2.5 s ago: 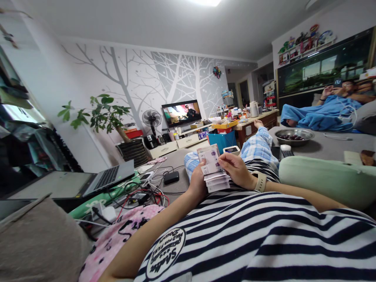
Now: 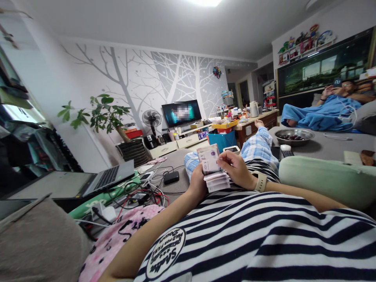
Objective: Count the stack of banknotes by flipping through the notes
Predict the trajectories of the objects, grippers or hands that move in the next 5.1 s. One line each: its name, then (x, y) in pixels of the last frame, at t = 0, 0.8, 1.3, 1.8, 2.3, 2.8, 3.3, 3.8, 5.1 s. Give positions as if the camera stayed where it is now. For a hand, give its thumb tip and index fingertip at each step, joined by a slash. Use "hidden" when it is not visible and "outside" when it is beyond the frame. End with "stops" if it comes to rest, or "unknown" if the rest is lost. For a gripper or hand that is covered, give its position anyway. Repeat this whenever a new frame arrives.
left hand: (209, 166)/(211, 165) (208, 158)/(210, 162) unknown

